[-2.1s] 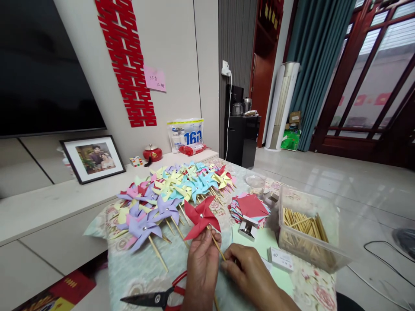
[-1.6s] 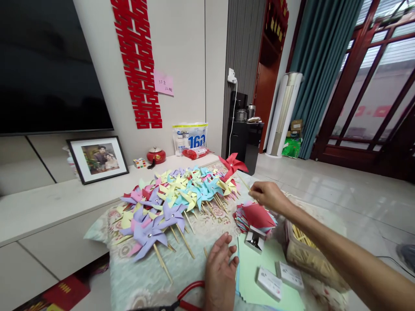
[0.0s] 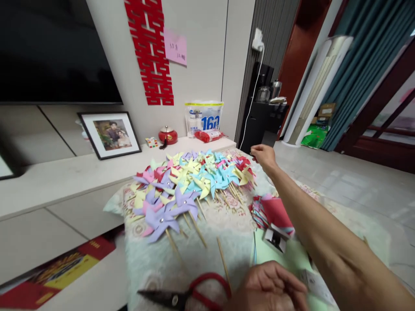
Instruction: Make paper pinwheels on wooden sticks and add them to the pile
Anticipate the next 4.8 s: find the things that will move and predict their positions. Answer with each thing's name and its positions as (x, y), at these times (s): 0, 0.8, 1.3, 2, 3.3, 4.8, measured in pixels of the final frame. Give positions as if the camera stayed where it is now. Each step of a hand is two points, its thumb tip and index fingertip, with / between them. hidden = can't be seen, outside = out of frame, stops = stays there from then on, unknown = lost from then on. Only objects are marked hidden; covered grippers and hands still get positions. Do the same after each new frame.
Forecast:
red-handled scissors: (180, 300) (184, 309) outside (299, 272) (282, 288) outside
wooden stick: (223, 262) (223, 262) (223, 262) (229, 263) outside outside
right hand: (249, 153)/(248, 153) outside outside outside outside/(263, 305) outside

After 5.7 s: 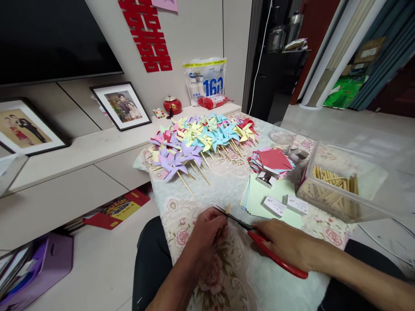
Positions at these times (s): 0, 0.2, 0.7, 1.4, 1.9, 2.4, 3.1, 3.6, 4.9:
red-handled scissors: (252, 229) (250, 229) (249, 229) (251, 229) (254, 233) (253, 224) (266, 244) (277, 262) (260, 244)
wooden stick: (224, 217) (218, 242) (212, 252) (219, 245) (228, 256) (223, 240) (218, 240) (219, 237) (231, 237)
left hand: (227, 222)/(225, 222) (229, 222)/(227, 225) (229, 219)/(227, 226) (229, 223)/(227, 232) (208, 222)/(206, 221) (209, 237)/(208, 221) (223, 230)/(221, 239) (227, 228)/(221, 231) (238, 233)/(232, 237)
right hand: (258, 242)/(264, 250) (262, 249)/(269, 251) (258, 254)/(270, 247) (264, 262)/(267, 255) (250, 265)/(254, 261) (247, 255)/(248, 242) (269, 258)/(267, 267) (277, 289)/(291, 295) (263, 270)/(288, 270)

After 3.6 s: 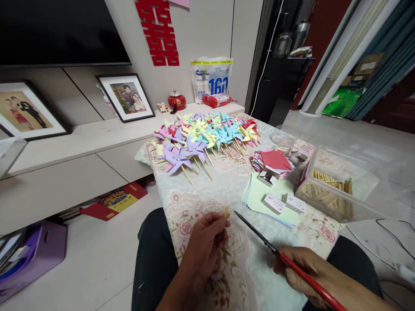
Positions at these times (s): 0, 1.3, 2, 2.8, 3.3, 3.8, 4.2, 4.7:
red-handled scissors: (277, 252) (261, 235) (263, 236) (265, 228) (254, 277) (244, 282) stops
wooden stick: (224, 226) (233, 229) (237, 225) (225, 221) (207, 196) (204, 194) stops
left hand: (231, 219)/(225, 222) (241, 225)/(235, 228) (240, 224)/(240, 231) (243, 225)/(237, 230) (217, 196)/(220, 197) (212, 205)/(220, 205) (213, 211)/(219, 212) (218, 208)/(223, 213)
right hand: (278, 274)/(288, 282) (265, 258)/(287, 258) (280, 265)/(280, 256) (284, 260)/(288, 251) (271, 298)/(259, 282) (271, 269)/(260, 268) (226, 222)/(237, 212) (230, 212)/(232, 207)

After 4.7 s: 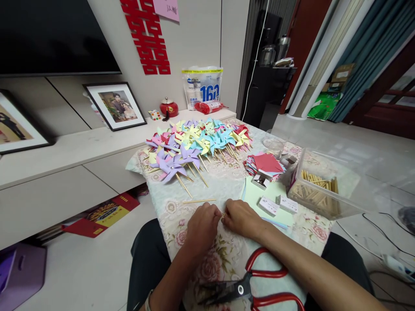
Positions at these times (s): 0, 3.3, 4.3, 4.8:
wooden stick: (200, 201) (200, 201) (229, 193) (225, 202)
left hand: (215, 215)/(219, 220) (208, 210)/(212, 209) (227, 193)/(226, 191) (226, 188)/(229, 188)
right hand: (226, 218)/(228, 213) (271, 143)/(268, 144) (259, 227)/(255, 225) (268, 201)/(270, 207)

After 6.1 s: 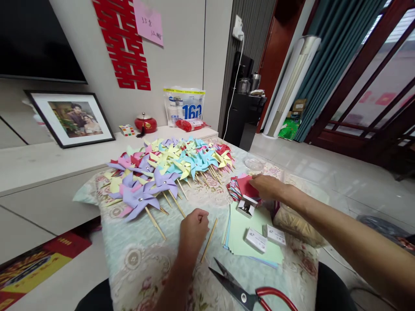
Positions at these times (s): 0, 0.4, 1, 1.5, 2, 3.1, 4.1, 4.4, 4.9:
red paper square: (246, 186) (246, 186) (246, 186) (245, 186) (244, 183) (246, 182) (249, 181) (255, 173) (252, 178)
right hand: (262, 192)/(256, 190) (260, 201)/(252, 191) (259, 200)/(251, 189) (259, 205)/(250, 190) (259, 191)/(253, 191) (258, 190)/(256, 190) (262, 181)/(260, 183) (264, 173)/(262, 174) (262, 178)/(262, 180)

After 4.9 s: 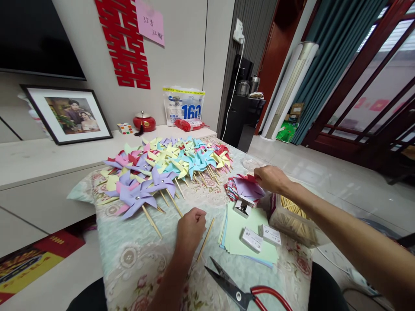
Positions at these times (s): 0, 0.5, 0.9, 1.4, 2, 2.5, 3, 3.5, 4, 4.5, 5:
red paper square: (250, 179) (236, 167) (212, 207) (209, 247) outside outside outside outside outside outside outside
left hand: (201, 218)/(207, 216) (204, 215)/(206, 213) (184, 194)/(204, 198) (203, 256)/(204, 250) outside outside outside outside outside outside outside
right hand: (259, 178)/(259, 181) (245, 173)/(250, 178) (222, 211)/(230, 213) (231, 248)/(229, 254) outside outside/(202, 285) outside/(197, 306) outside outside outside outside

